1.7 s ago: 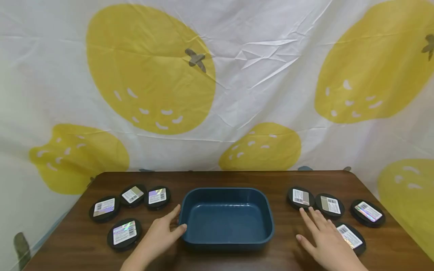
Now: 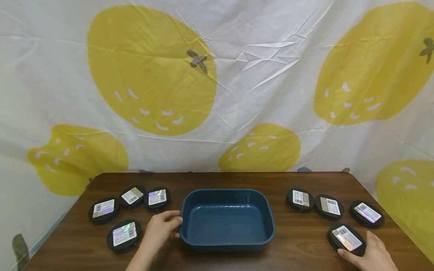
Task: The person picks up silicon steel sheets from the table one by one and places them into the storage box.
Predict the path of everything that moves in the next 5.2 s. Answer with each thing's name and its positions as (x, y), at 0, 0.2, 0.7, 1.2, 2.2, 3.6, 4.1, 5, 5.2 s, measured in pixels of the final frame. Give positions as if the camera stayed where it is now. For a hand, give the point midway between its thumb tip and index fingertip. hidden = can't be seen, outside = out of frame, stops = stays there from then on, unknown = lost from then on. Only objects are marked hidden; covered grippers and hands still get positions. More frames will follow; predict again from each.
black round disc with barcode label: (347, 239) (346, 239) (345, 238) (345, 238) (329, 218) (280, 203) (268, 206) (260, 204) (258, 205)
right hand: (342, 234) (340, 234) (336, 231) (335, 230) (320, 214) (274, 200) (263, 202) (255, 201) (254, 202)

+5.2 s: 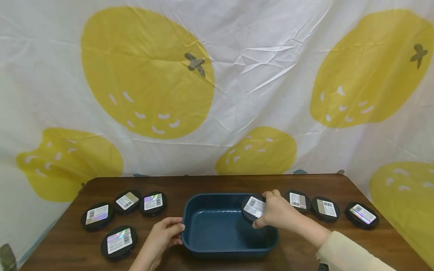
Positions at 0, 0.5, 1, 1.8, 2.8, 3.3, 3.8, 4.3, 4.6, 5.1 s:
black round disc with barcode label: (256, 209) (251, 214) (248, 220) (247, 227) stops
right hand: (252, 205) (247, 211) (244, 216) (244, 225) (243, 229) (243, 229) (240, 219) (241, 211) (242, 211) (246, 215)

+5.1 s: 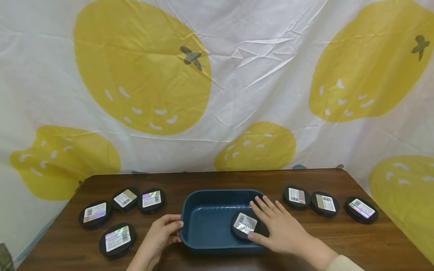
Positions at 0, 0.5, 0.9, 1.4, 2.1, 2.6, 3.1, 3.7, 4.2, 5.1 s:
right hand: (245, 211) (255, 212) (261, 212) (274, 215) (297, 219) (309, 219) (324, 212) (338, 210) (341, 207) (348, 201)

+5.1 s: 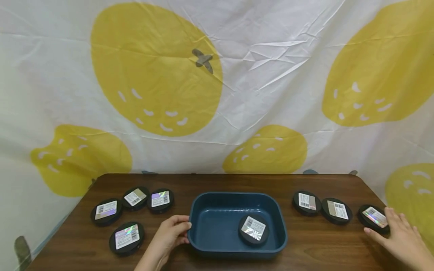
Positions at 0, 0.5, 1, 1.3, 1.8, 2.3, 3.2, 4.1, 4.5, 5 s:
black round disc with barcode label: (375, 218) (375, 218) (376, 217) (375, 217) (375, 217) (376, 217) (381, 220) (374, 217) (361, 219) (350, 216)
right hand: (362, 209) (361, 209) (363, 209) (362, 209) (361, 209) (362, 211) (367, 212) (360, 211) (347, 211) (337, 209)

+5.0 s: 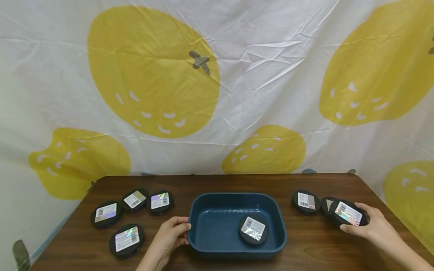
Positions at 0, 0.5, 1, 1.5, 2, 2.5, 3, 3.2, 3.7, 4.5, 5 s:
black round disc with barcode label: (349, 215) (333, 213) (315, 208) (296, 207) (278, 210) (267, 212) (259, 216) (257, 218) (253, 221) stops
right hand: (336, 208) (322, 207) (305, 203) (286, 201) (270, 204) (261, 207) (253, 211) (251, 213) (247, 215) (247, 218) (248, 219)

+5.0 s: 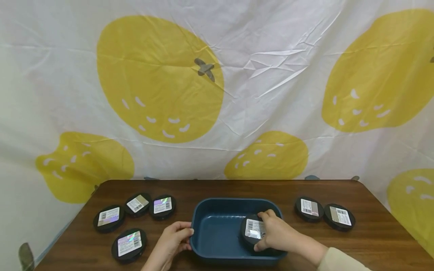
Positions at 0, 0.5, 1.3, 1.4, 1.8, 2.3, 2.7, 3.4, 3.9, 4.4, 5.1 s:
right hand: (250, 225) (251, 225) (247, 216) (248, 214) (255, 213) (268, 218) (276, 222) (297, 224) (312, 222) (327, 216) (331, 207)

